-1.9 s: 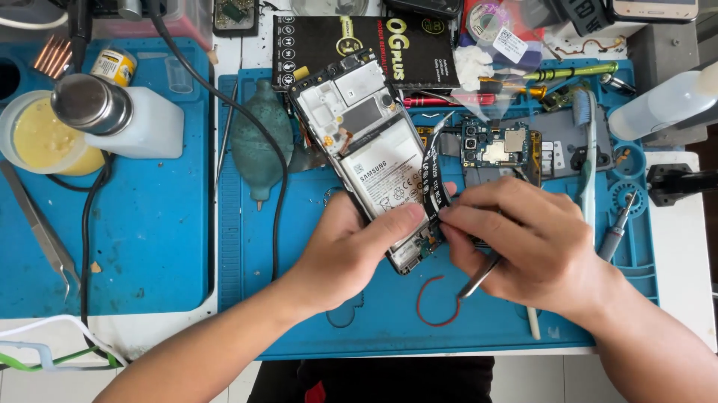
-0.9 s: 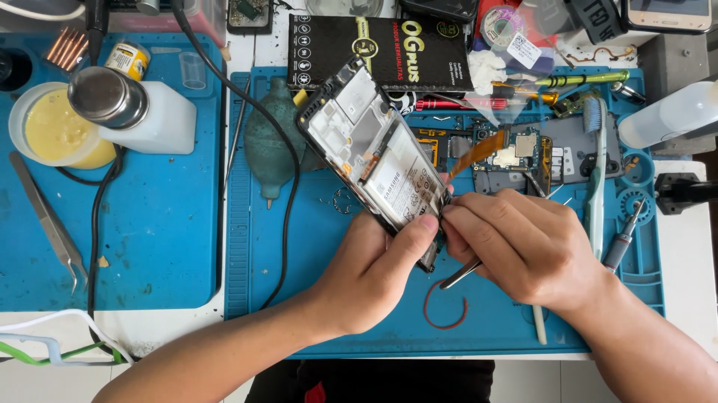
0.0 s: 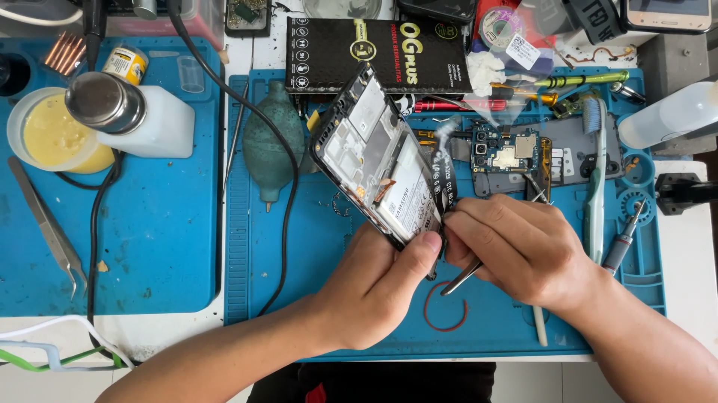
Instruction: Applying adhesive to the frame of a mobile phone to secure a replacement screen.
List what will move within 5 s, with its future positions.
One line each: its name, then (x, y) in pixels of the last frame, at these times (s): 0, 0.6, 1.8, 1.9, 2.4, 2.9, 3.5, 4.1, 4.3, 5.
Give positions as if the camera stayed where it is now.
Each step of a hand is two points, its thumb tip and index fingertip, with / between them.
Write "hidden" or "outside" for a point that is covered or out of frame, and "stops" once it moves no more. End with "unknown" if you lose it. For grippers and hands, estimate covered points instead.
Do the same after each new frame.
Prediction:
phone frame with battery: (381, 168) (371, 174) (385, 168) (395, 178) (490, 210) (527, 213) (504, 250) (499, 253) (492, 256) (468, 255)
replacement screen with yellow back: hidden hidden hidden hidden (468, 215) (486, 203) (470, 253) (470, 260) (463, 263) (443, 259)
metal tweezers: (467, 273) (491, 271) (559, 216) (542, 224) (531, 227) (550, 180) (525, 207) (521, 214) (516, 219) (507, 220)
left hand: (432, 235)/(415, 262) (424, 224)/(409, 250) (415, 218)/(447, 172) (426, 223)/(458, 195) (472, 291)/(446, 179) (496, 300)/(448, 158) (498, 326)/(461, 196) (489, 328)/(460, 218) (479, 327)/(455, 216) (460, 329)/(428, 209)
right hand: (450, 244)/(453, 216) (468, 232)/(470, 215) (529, 205)/(525, 236) (489, 232)/(536, 241) (459, 294)/(517, 251) (500, 265)/(478, 161) (508, 308)/(519, 249) (500, 318)/(524, 250) (489, 321)/(519, 256) (478, 304)/(510, 251)

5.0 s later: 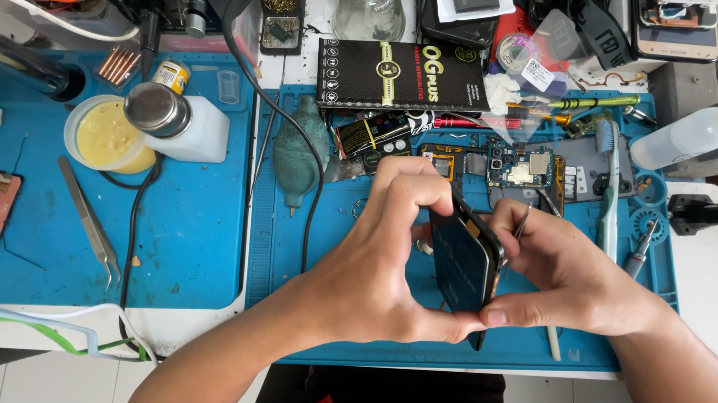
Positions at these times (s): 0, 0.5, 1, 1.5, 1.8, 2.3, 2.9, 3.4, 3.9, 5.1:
phone frame with battery: (482, 260) (474, 245) (489, 220) (535, 182) (539, 176) (558, 167) (557, 173) (560, 185) (561, 184) (553, 188)
replacement screen with yellow back: (458, 263) (455, 248) (435, 220) (401, 184) (399, 179) (416, 199) (187, 257) (192, 243) (188, 247) (194, 237)
metal tweezers: (519, 229) (527, 218) (557, 194) hidden hidden hidden hidden hidden hidden hidden
left hand: (475, 328)/(447, 214) (469, 289)/(440, 173) (437, 238)/(431, 137) (380, 147)/(444, 142) (369, 144)/(435, 132) (412, 194)/(436, 155) (181, 272)/(166, 234) (229, 269)/(132, 204) (216, 267)/(118, 219) (220, 262)/(151, 223)
right hand: (490, 309)/(522, 260) (483, 275)/(523, 236) (509, 228)/(536, 212) (582, 160)/(493, 152) (591, 155)/(497, 139) (561, 147)/(510, 127) (567, 153)/(504, 135) (622, 162)/(509, 130) (621, 158)/(513, 129) (610, 160)/(508, 134)

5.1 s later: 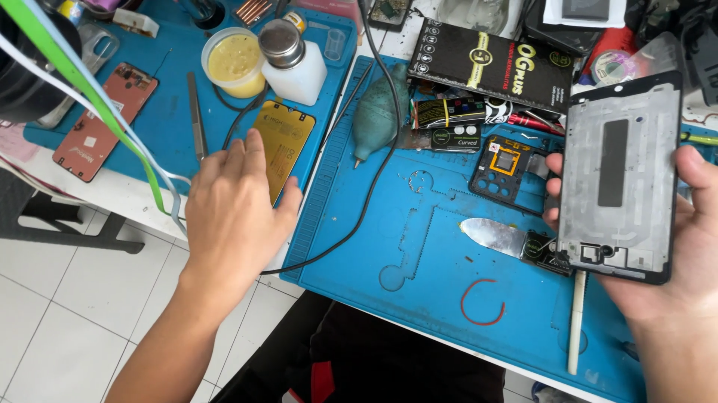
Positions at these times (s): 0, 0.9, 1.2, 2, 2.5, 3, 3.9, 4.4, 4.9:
phone frame with battery: (617, 179) (551, 176) (545, 175) (531, 158) (517, 176) (454, 141) (502, 261) (491, 219) (474, 191)
replacement screen with yellow back: (276, 154) (258, 167) stops
metal tweezers: hidden (638, 144) (619, 141) (664, 154) (677, 164) (707, 157) (650, 202) stops
black and white glue tube: (458, 113) (458, 113) (458, 113) (458, 113) (458, 113) (458, 113) (458, 113) (458, 113) (447, 81)
left hand: (291, 180)/(251, 131) (531, 211)/(542, 185) (521, 203)/(535, 166) (503, 185)/(512, 161) (508, 179)/(513, 139) (461, 124)/(492, 85) (515, 254)/(564, 224) (465, 140)/(557, 219) (427, 98)/(546, 161)
right hand: (684, 151)/(585, 127) (588, 177)/(553, 159) (582, 171)/(549, 163) (606, 170)/(627, 187) (560, 201)/(631, 207) (681, 190)/(682, 185) (641, 164)/(664, 155) (499, 147)/(472, 109) (472, 98)/(477, 100)

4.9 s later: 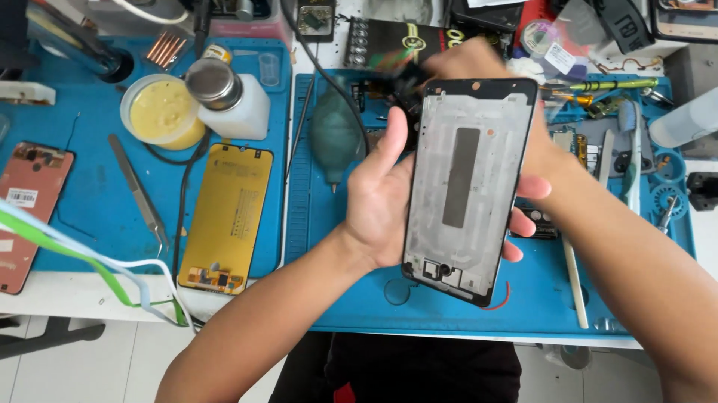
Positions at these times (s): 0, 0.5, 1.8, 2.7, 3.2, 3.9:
phone frame with battery: (467, 190) (459, 176) (462, 178) (447, 163) (444, 168) (467, 178)
black and white glue tube: (402, 84) (602, 81) (635, 157) (571, 140) (543, 198) (644, 179)
black glue cap: hidden (537, 134) (612, 239) (486, 133) (534, 137) (629, 144)
left hand: (395, 109)/(526, 145) (447, 148)/(509, 130) (467, 166)/(496, 145) (478, 163)/(473, 122) (465, 163)/(473, 131) (464, 181)/(502, 155)
right hand: (430, 96)/(435, 96) (625, 96)/(589, 62) (649, 86)/(609, 125) (601, 135)/(606, 125) (549, 217)/(524, 184) (654, 191)/(614, 162)

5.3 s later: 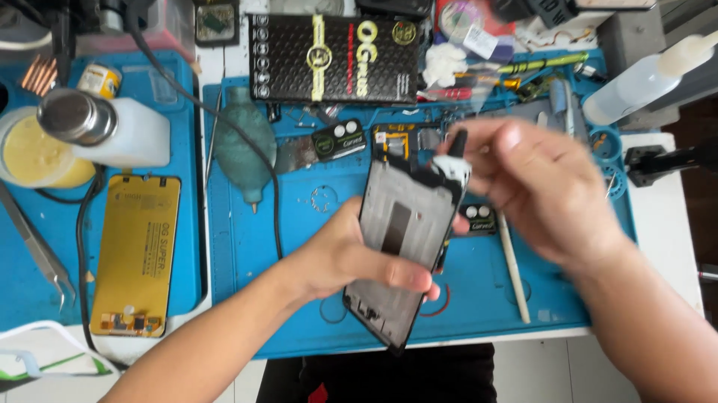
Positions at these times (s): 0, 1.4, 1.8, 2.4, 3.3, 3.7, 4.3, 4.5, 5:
phone frame with battery: (402, 252) (361, 219) (368, 232) (386, 237) (398, 268) (390, 272) (391, 272) (394, 271) (394, 280)
black and white glue tube: (451, 196) (394, 246) (416, 214) (429, 223) (449, 258) (443, 263) (444, 266) (447, 263) (448, 273)
black glue cap: (458, 143) hidden (427, 128) (417, 134) (468, 177) (470, 186) (477, 193) (478, 184) (485, 217)
left hand: (428, 282)/(454, 222) (333, 311)/(387, 252) (350, 296)/(427, 240) (407, 263)/(438, 202) (415, 302)/(449, 253) (404, 305)/(442, 264) (404, 310)/(442, 268) (407, 308)/(443, 267) (403, 316)/(447, 276)
right hand: (502, 135)/(455, 139) (558, 143)/(535, 129) unknown

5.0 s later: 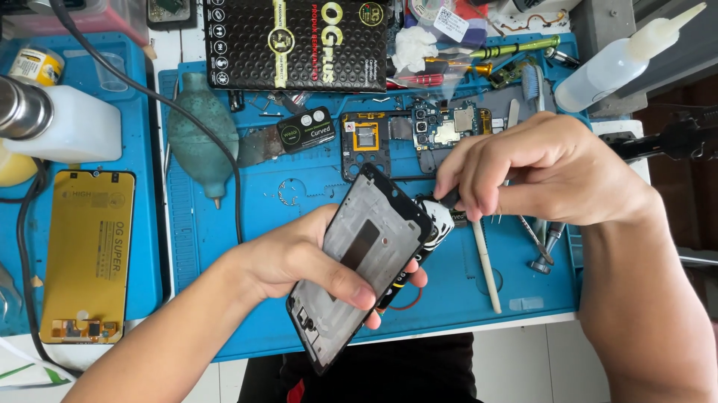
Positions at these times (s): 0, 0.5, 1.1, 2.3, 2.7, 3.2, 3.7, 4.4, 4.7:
black and white glue tube: (415, 257) (431, 215) (435, 222) (432, 216) stops
black glue cap: (451, 198) (443, 198) (434, 199) (452, 195) (449, 189) (448, 184) (455, 179) (487, 173) (473, 179)
left hand: (366, 302)/(415, 260) (376, 306)/(400, 276) (373, 309)/(414, 271) (372, 301)/(410, 267) (370, 303)/(398, 275) (366, 299)/(405, 261) (366, 293)/(406, 259) (368, 303)/(413, 261) (368, 301)/(389, 273)
right hand: (470, 210)/(482, 216) (439, 197)/(434, 204) (451, 219)/(423, 175) (451, 217)/(437, 204) (448, 215)/(419, 183) (445, 210)/(431, 186) (450, 204)/(437, 182) (467, 193)/(454, 179) (457, 203)/(447, 191)

